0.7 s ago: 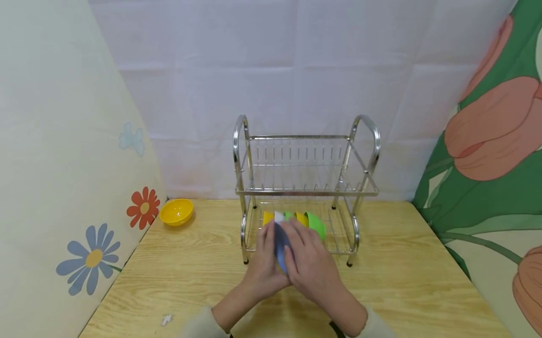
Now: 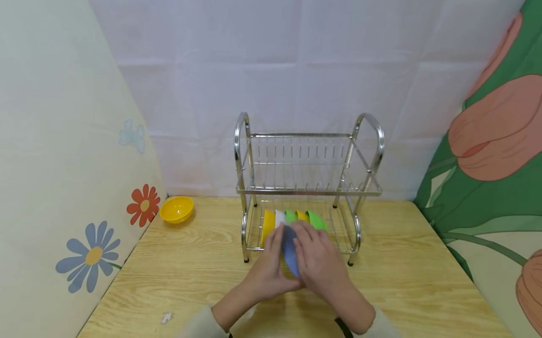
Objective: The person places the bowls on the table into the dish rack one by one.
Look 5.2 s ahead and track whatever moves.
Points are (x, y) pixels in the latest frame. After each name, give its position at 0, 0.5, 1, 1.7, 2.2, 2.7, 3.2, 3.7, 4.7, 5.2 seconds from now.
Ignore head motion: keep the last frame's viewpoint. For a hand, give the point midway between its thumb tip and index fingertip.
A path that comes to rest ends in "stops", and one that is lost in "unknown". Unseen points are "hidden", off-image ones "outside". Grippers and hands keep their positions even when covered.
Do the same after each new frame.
light blue plastic bowl: (290, 251) (299, 250) (312, 242) (331, 232) (335, 230) (332, 231) (330, 233) (328, 243) (323, 228) (320, 222)
left hand: (297, 255) (294, 253) (271, 242) (227, 228) (207, 222) (193, 220) (184, 218) (181, 215) (175, 213) (174, 213)
right hand: (295, 234) (305, 231) (319, 224) (338, 214) (342, 210) (336, 213) (332, 214) (328, 214) (325, 212) (320, 214)

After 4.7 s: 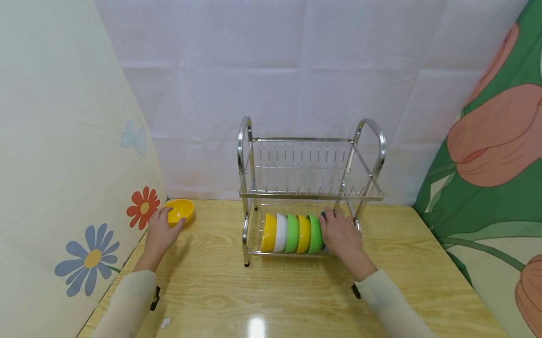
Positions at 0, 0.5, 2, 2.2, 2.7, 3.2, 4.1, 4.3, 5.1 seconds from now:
light blue plastic bowl: (324, 232) (321, 225) (317, 221) (317, 221) (317, 220) (321, 225) (329, 232) stops
yellow plastic bowl: (178, 212) (177, 212) (179, 210) (179, 210) (179, 210) (178, 210) (180, 212) (182, 213) (191, 221)
left hand: (176, 215) (174, 216) (177, 215) (177, 214) (176, 214) (175, 214) (177, 215) (180, 216) (188, 224)

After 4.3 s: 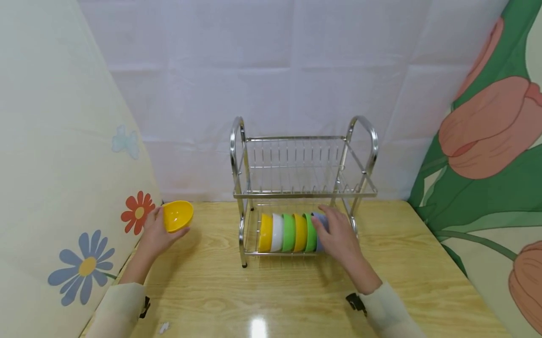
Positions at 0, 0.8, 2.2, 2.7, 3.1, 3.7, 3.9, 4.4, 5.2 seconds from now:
yellow plastic bowl: (177, 216) (185, 223) (222, 237) (237, 239) (248, 242) (261, 245) (264, 245) (272, 246) (279, 249)
left hand: (175, 219) (183, 227) (222, 240) (237, 242) (248, 246) (262, 249) (266, 250) (273, 251) (283, 252)
right hand: (318, 212) (315, 219) (301, 229) (297, 229) (292, 231) (289, 231) (288, 231) (287, 233) (283, 234)

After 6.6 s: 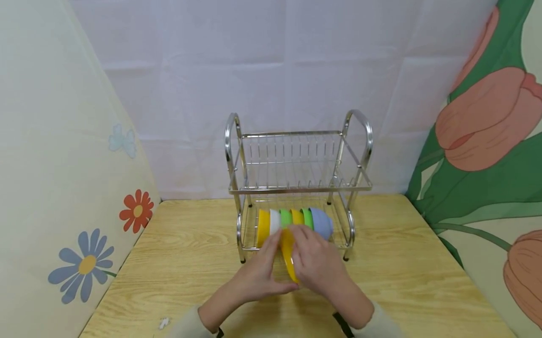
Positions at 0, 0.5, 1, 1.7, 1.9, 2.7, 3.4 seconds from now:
yellow plastic bowl: (290, 254) (304, 248) (320, 242) (338, 236) (339, 235) (338, 233) hidden
left hand: (293, 258) (276, 247) (252, 233) (223, 192) (222, 178) (236, 138) (244, 125)
right hand: (294, 239) (309, 232) (326, 225) (343, 221) (344, 219) (344, 217) (340, 227)

